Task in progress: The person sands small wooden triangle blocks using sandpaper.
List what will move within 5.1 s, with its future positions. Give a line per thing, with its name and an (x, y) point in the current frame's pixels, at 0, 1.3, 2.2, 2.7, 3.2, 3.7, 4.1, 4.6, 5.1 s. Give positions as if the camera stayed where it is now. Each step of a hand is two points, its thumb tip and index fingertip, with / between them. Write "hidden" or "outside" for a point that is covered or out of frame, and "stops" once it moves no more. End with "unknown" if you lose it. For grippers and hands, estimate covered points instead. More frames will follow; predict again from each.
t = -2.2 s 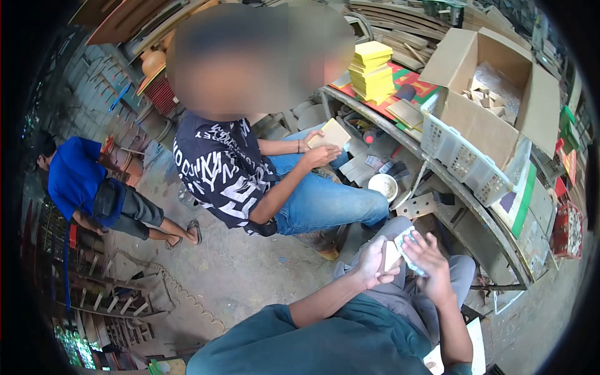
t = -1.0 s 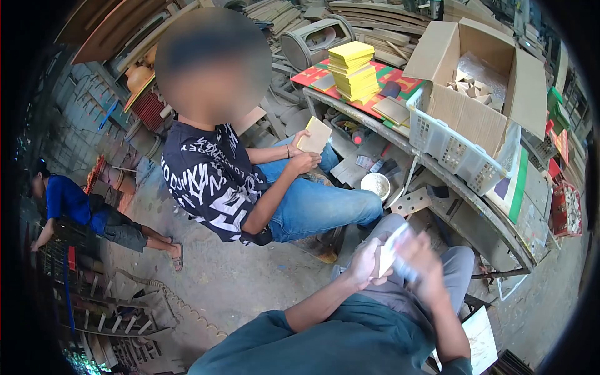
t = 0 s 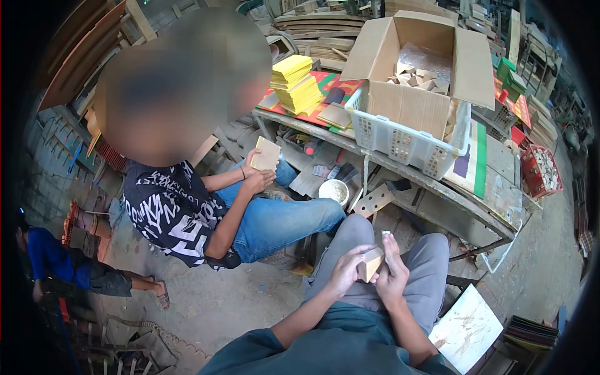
small wooden triangle block: (370, 265) (375, 218) (375, 219) (376, 216) (382, 219) (374, 218) stops
folded piece of sandpaper: (386, 246) (381, 214) (381, 214) (382, 216) (388, 217) (378, 215) stops
left hand: (361, 249)/(373, 246) (367, 203)/(375, 209) (371, 205)/(376, 213) (369, 203)/(376, 212) (376, 207)/(381, 216) (369, 203)/(377, 211) (365, 206)/(373, 211) (370, 204)/(379, 211) (369, 203)/(375, 213)
right hand: (389, 262)/(388, 237) (383, 230)/(377, 212) (384, 224)/(381, 208) (383, 226)/(379, 211) (391, 225)/(386, 209) (382, 229)/(376, 211) (381, 231)/(375, 211) (384, 227)/(380, 209) (382, 226)/(374, 208)

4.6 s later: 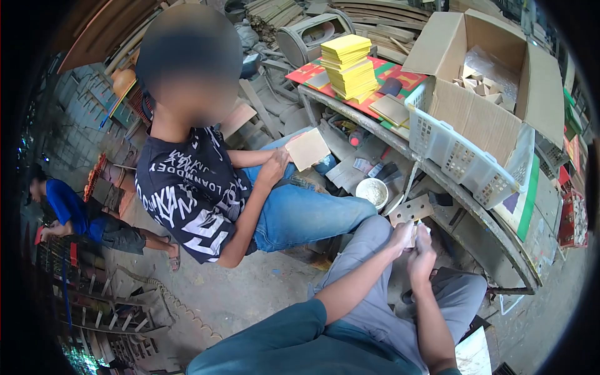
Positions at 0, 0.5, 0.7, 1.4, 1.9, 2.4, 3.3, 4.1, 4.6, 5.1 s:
small wooden triangle block: (412, 237) (410, 234) (412, 234) (413, 235) (418, 233) (413, 234) (411, 231) (415, 225) (414, 217) (411, 217)
folded piece of sandpaper: (422, 235) (420, 233) (419, 232) (421, 235) (439, 228) (453, 232) (418, 231) (440, 224) (423, 229) (419, 230)
left hand: (410, 218)/(417, 228) (410, 217)/(413, 229) (411, 218)/(414, 230) (415, 217)/(412, 230) (415, 217)/(423, 222) (414, 218)/(415, 232) (407, 216)/(412, 230) (410, 212)/(413, 210) (417, 218)/(416, 217) (414, 214)/(412, 211)
right hand: (419, 248)/(420, 228) (418, 248)/(415, 227) (420, 243)/(420, 224) (422, 249)/(420, 226) (438, 238)/(439, 218) (455, 222)/(453, 218) (421, 244)/(416, 218) (440, 237)/(441, 216) (420, 241)/(422, 220) (419, 243)/(420, 222)

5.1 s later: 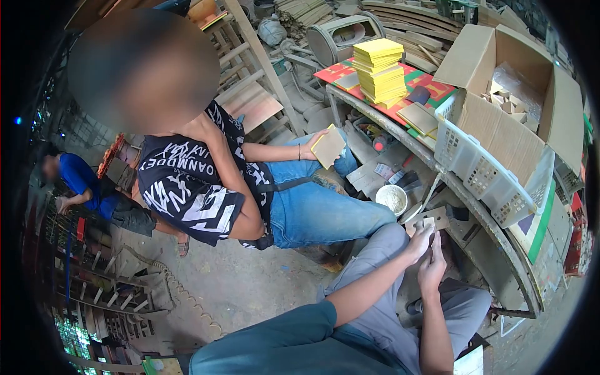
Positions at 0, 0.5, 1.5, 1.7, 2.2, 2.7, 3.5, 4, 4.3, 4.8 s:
small wooden triangle block: (428, 228) (427, 227) (424, 225) (423, 225) (422, 238) (429, 242) (421, 242) (425, 231) (426, 232) (429, 245)
folded piece of sandpaper: (436, 242) (437, 239) (437, 240) (432, 240) (429, 241) (450, 238) (428, 242) (438, 243) (438, 244) (444, 240)
left hand: (432, 226)/(430, 222) (429, 222)/(428, 221) (424, 220)/(421, 220) (424, 219)/(419, 218) (423, 219)/(431, 226) (432, 232)/(439, 240) (424, 228)/(430, 233) (421, 219)/(416, 219) (421, 222)/(419, 220) (424, 224)/(428, 240)
right hand: (434, 254)/(438, 233) (432, 248)/(436, 233) (436, 254)/(439, 230) (430, 251)/(433, 229) (429, 260)/(423, 237) (452, 249)/(450, 228) (428, 257)/(430, 235) (436, 258)/(438, 235) (437, 259)/(439, 236) (447, 250)/(445, 229)

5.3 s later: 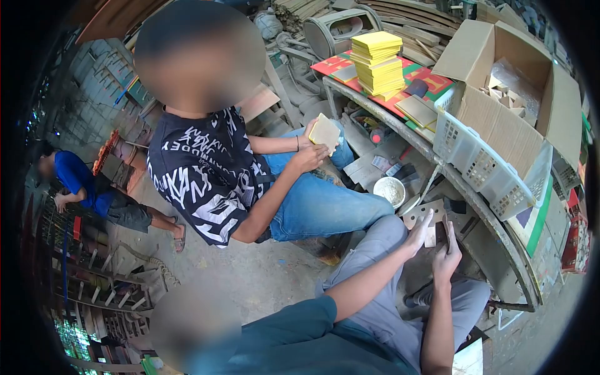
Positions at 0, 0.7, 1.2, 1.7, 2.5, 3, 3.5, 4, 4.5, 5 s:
folded piece of sandpaper: (446, 233) (420, 249) (423, 251) (427, 251) (429, 250) (428, 243) (443, 232) (434, 228) (453, 228) (443, 231)
left hand: (427, 211)/(426, 215) (362, 148)/(359, 130) (398, 192)/(398, 192) (429, 231)/(428, 234) (424, 227)/(424, 232) (431, 233)/(432, 240) (428, 220)/(441, 222) (420, 222)/(427, 231) (429, 221)/(435, 229) (435, 227)/(426, 220)
right hand: (447, 247)/(449, 223) (254, 209)/(283, 140) (231, 197)/(256, 147) (249, 274)/(273, 153) (297, 285)/(321, 191) (377, 244)/(398, 210) (441, 238)/(448, 223) (432, 238)/(433, 228) (454, 232)/(451, 229) (437, 239)/(439, 230)

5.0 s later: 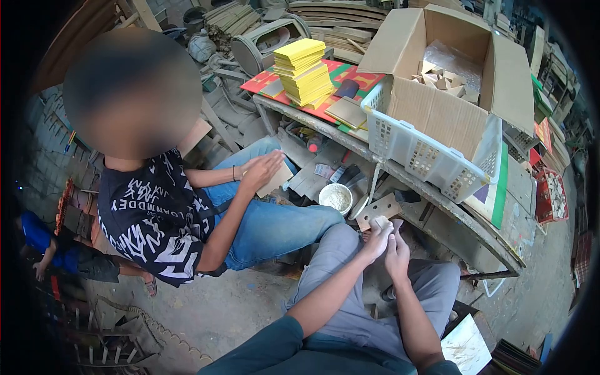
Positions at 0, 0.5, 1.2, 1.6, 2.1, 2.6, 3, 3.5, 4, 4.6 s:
small wooden triangle block: (381, 224) (387, 221) (383, 216) (385, 221) (389, 222) (387, 224) (390, 223) (389, 223) (397, 230) (397, 227)
folded piece of sandpaper: (396, 228) (398, 223) (416, 219) (395, 225) (398, 226) (397, 227) (400, 224) (399, 225) (405, 226) (407, 227)
left hand: (388, 224)/(378, 218) (394, 228)/(388, 217) (391, 224)/(382, 211) (394, 230)/(386, 213) (396, 232)/(388, 213) (395, 233)/(389, 217) (397, 231)/(391, 216) (399, 232)/(394, 217) stops
right hand: (391, 237)/(392, 227) (398, 235)/(398, 216) (412, 232)/(415, 211) (398, 238)/(399, 220) (402, 237)/(401, 216) (401, 242)/(399, 221) (404, 242)/(402, 222) (403, 241)/(400, 221) (408, 243)/(405, 226) (408, 242)/(406, 222)

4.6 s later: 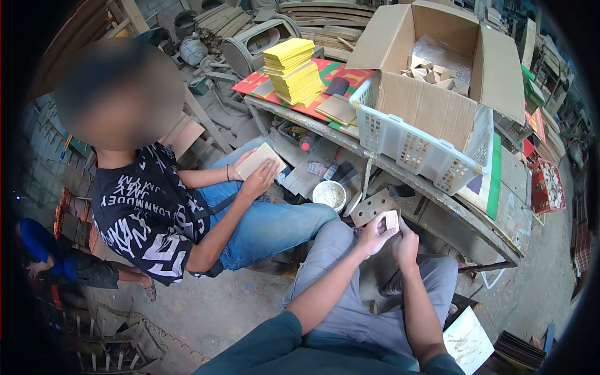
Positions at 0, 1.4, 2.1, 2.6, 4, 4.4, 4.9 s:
folded piece of sandpaper: (400, 220) (383, 233) (383, 234) (384, 240) (380, 223) (387, 232) hidden
left hand: (396, 229)/(392, 212) (376, 216)/(369, 212) (377, 216)/(372, 214) (379, 216)/(374, 213) (374, 211)/(379, 214) (378, 215)/(378, 215) unknown
right hand: (402, 235)/(399, 215) (255, 185)/(277, 139) (276, 184)/(297, 132) (315, 200)/(333, 154) (390, 228)/(397, 210) (317, 180)/(356, 111) (241, 104)/(272, 89)

